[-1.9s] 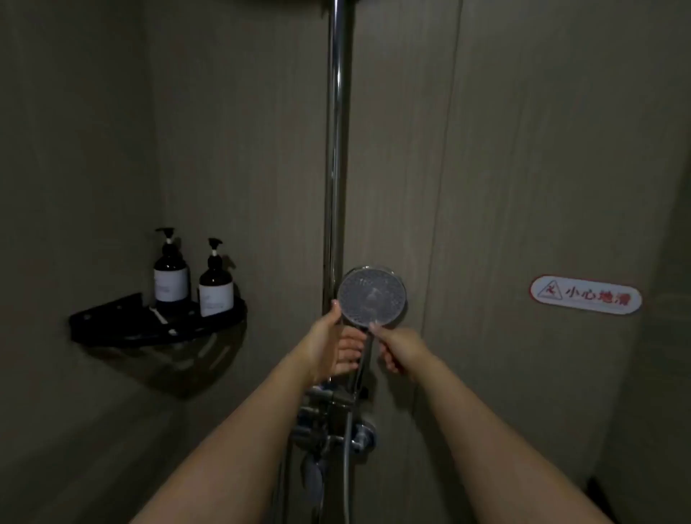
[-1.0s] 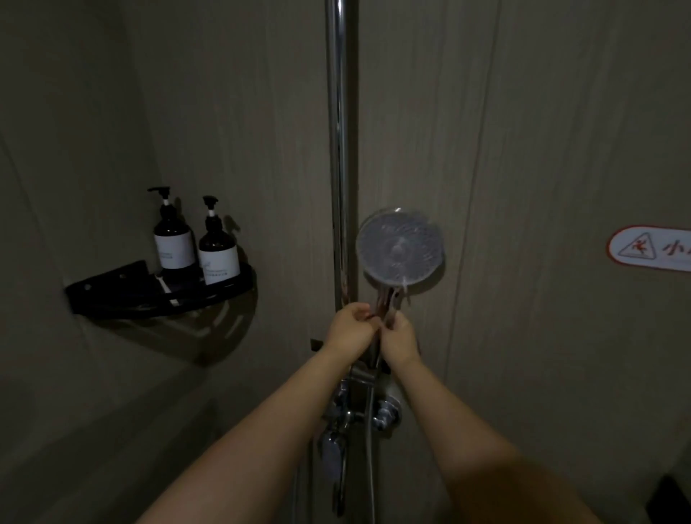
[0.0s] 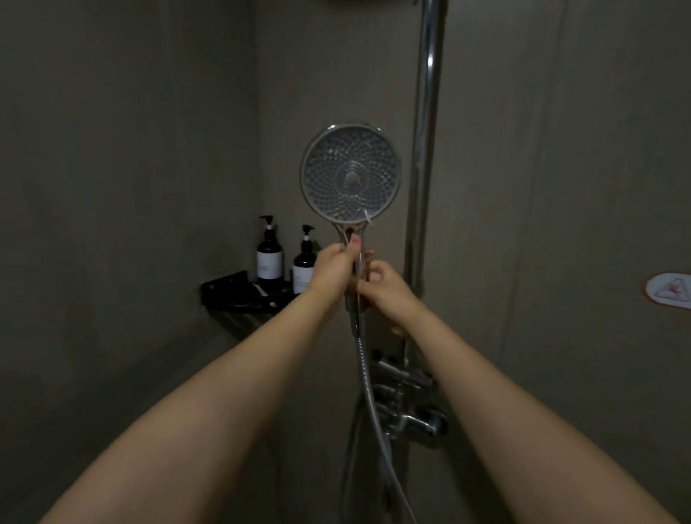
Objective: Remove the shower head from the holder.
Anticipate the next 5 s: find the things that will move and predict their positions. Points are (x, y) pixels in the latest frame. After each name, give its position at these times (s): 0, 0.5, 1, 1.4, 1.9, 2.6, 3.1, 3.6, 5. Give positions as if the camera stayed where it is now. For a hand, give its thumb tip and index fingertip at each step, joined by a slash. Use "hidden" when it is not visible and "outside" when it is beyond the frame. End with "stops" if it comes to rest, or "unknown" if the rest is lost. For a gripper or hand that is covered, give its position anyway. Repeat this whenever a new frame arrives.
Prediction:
round chrome handheld shower head: (351, 184) (156, 156) (153, 165) (161, 164) (166, 168) (156, 169) stops
flexible metal shower hose: (380, 438) (241, 448) (247, 449) (271, 437) (263, 440) (269, 448) (263, 447) (264, 451) (272, 461)
left hand: (356, 234)/(367, 252) (193, 216)/(204, 237) (189, 222)/(200, 241) (199, 219)/(208, 234) (207, 222)/(217, 238) (199, 222)/(210, 239) (202, 221)/(213, 238) (199, 222)/(212, 238) (202, 224)/(217, 243)
right hand: (346, 279)/(349, 269) (225, 313)/(210, 324) (207, 324)/(199, 331) (233, 309)/(215, 314) (235, 314)/(230, 313) (246, 305)/(224, 310) stops

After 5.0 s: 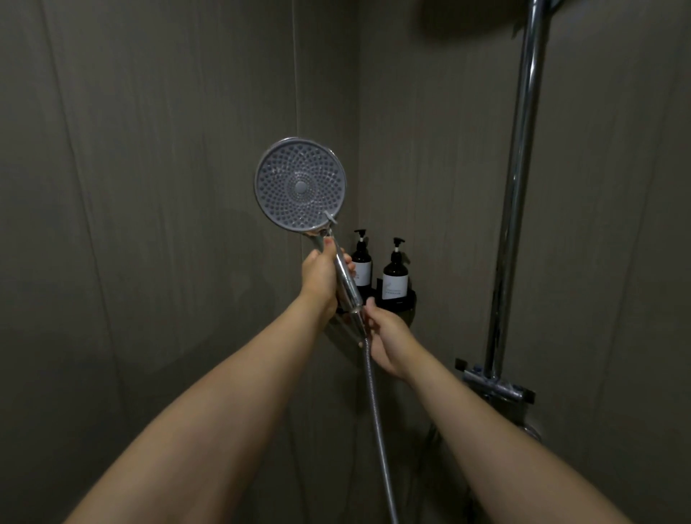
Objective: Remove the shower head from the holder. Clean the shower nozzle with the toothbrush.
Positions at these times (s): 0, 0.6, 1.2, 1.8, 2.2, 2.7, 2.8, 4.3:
round chrome handheld shower head: (302, 194) (305, 197) (303, 198) (305, 201) (299, 200) (298, 214) (305, 218) (403, 248)
flexible metal shower hose: (380, 432) (382, 434) (375, 434) (375, 436) (374, 438) (390, 441) (391, 443) (520, 473)
left hand: (328, 236)/(339, 251) (330, 239)/(340, 252) (328, 239)/(339, 253) (331, 242)/(340, 256) (326, 239)/(336, 254) (319, 256)/(324, 269) (319, 261)/(325, 274) (413, 288)/(421, 295)
right hand: (359, 304)/(342, 307) (363, 306)/(346, 309) (351, 316)/(344, 315) (359, 310)/(339, 310) (351, 324)/(350, 321) (365, 323)/(358, 337) (371, 321)/(362, 333) (509, 372)/(508, 364)

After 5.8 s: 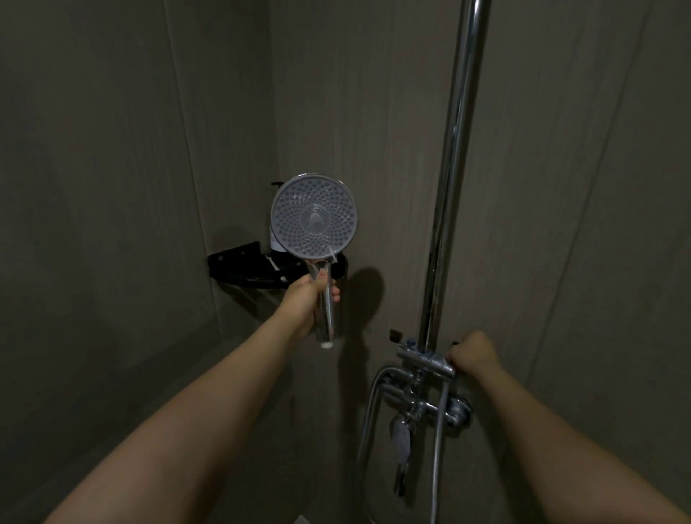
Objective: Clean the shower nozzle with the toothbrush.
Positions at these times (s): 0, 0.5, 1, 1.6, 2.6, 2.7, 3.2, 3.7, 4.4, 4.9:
round chrome handheld shower head: (315, 225) (309, 226) (322, 239) (317, 250) (188, 222) (190, 215) (199, 206) (262, 272) (262, 319) (245, 307)
flexible metal shower hose: (437, 454) (437, 457) (442, 477) (439, 490) hidden hidden hidden (406, 513) stops
white toothbrush: (272, 264) (272, 264) (272, 264) (272, 264) (272, 264) (270, 264) (268, 227) (282, 255) (269, 321) (256, 328)
left hand: (325, 270)/(335, 278) (319, 273)/(328, 281) (331, 284)/(341, 294) (329, 295)/(337, 305) (217, 263)/(224, 264) (217, 257)/(221, 258) (219, 247)/(222, 250) (262, 315)/(262, 324) (250, 366)/(247, 382) (234, 356)/(229, 373)
right hand: (455, 355)/(458, 363) (455, 349)/(461, 349) (447, 361)/(456, 366) (448, 364)/(451, 368) (282, 252)/(282, 259) (277, 256)/(282, 259) (274, 238)/(275, 241) (288, 265)/(289, 277) (283, 322)/(285, 336) (272, 323)/(273, 336)

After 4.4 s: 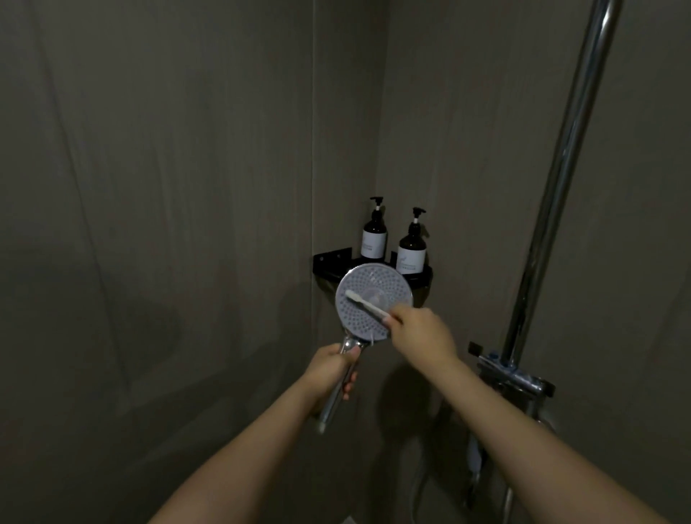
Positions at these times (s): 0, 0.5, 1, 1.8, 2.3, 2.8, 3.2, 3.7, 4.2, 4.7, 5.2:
round chrome handheld shower head: (371, 309) (358, 297) (359, 296) (357, 298) (364, 291) (366, 293) (357, 290) (362, 287) (365, 287) (361, 287) (370, 294)
white toothbrush: (378, 311) (367, 315) (386, 308) (407, 309) (377, 294) (364, 305) (399, 282) (389, 280) (380, 288) (380, 316) (394, 305)
left hand: (358, 347)/(356, 359) (346, 337)/(342, 349) (349, 335)/(346, 346) (347, 337)/(343, 348) (352, 330)/(348, 341) (353, 335)/(350, 346) (346, 330)/(343, 341) (352, 327)/(348, 337) (352, 328)/(348, 338) (353, 329)/(350, 339) (358, 333)/(354, 345)
right hand: (390, 313)/(390, 325) (381, 313)/(380, 324) (396, 315)/(393, 327) (409, 320)/(405, 332) (389, 294)/(388, 310) (380, 298)/(380, 312) (405, 294)/(406, 310) (394, 291)/(394, 310) (394, 291)/(395, 308) (398, 308)/(400, 324) (409, 305)/(411, 322)

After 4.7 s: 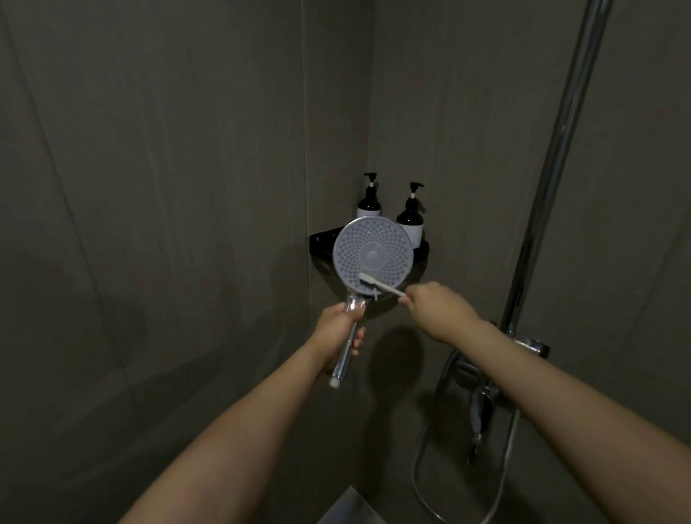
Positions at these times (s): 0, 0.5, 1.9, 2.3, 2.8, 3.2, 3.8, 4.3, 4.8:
round chrome handheld shower head: (370, 264) (379, 270) (381, 265) (385, 276) (396, 281) (400, 284) (398, 271) (413, 289) (422, 293)
white toothbrush: (392, 291) (406, 279) (413, 290) (414, 297) (418, 265) (411, 284) (428, 297) (436, 311) (437, 311)
left hand: (363, 305)/(362, 316) (369, 310)/(367, 321) (371, 305)/(367, 317) (373, 314)/(369, 327) (380, 320)/(375, 331) (384, 322)/(379, 335) (386, 315)/(386, 325) (401, 329)/(400, 342) (419, 337)/(413, 345)
right hand: (409, 282)/(413, 298) (419, 279)/(423, 295) (421, 299)/(425, 307) (429, 292)/(429, 309) (428, 274)/(428, 292) (427, 284)/(426, 299) (443, 296)/(441, 310) (447, 314)/(451, 334) (447, 322)/(439, 341)

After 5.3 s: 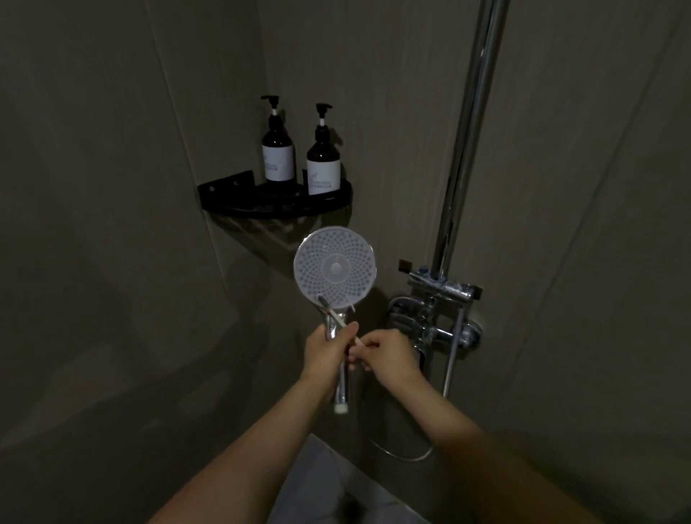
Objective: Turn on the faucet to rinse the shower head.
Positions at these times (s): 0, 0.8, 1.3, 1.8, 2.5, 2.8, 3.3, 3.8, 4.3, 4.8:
round chrome handheld shower head: (335, 276) (337, 289) (345, 286) (348, 288) (344, 290) (343, 289) (341, 291) (355, 327) (357, 325) (361, 327)
white toothbrush: (344, 327) (359, 352) (364, 349) (365, 352) (360, 352) (359, 352) (360, 353) (375, 390) stops
left hand: (356, 325)/(352, 331) (358, 337)/(352, 341) (364, 335)/(358, 339) (365, 336)/(360, 340) (360, 337)/(354, 342) (359, 337)/(352, 343) (360, 338)/(352, 343) (375, 375)/(369, 380) stops
right hand: (350, 348)/(346, 350) (421, 306)/(415, 316) (418, 307)/(414, 308) (415, 311)/(411, 315) (417, 318)/(422, 324) (420, 325)/(426, 323) (414, 325)/(418, 341) (406, 378)/(407, 377) stops

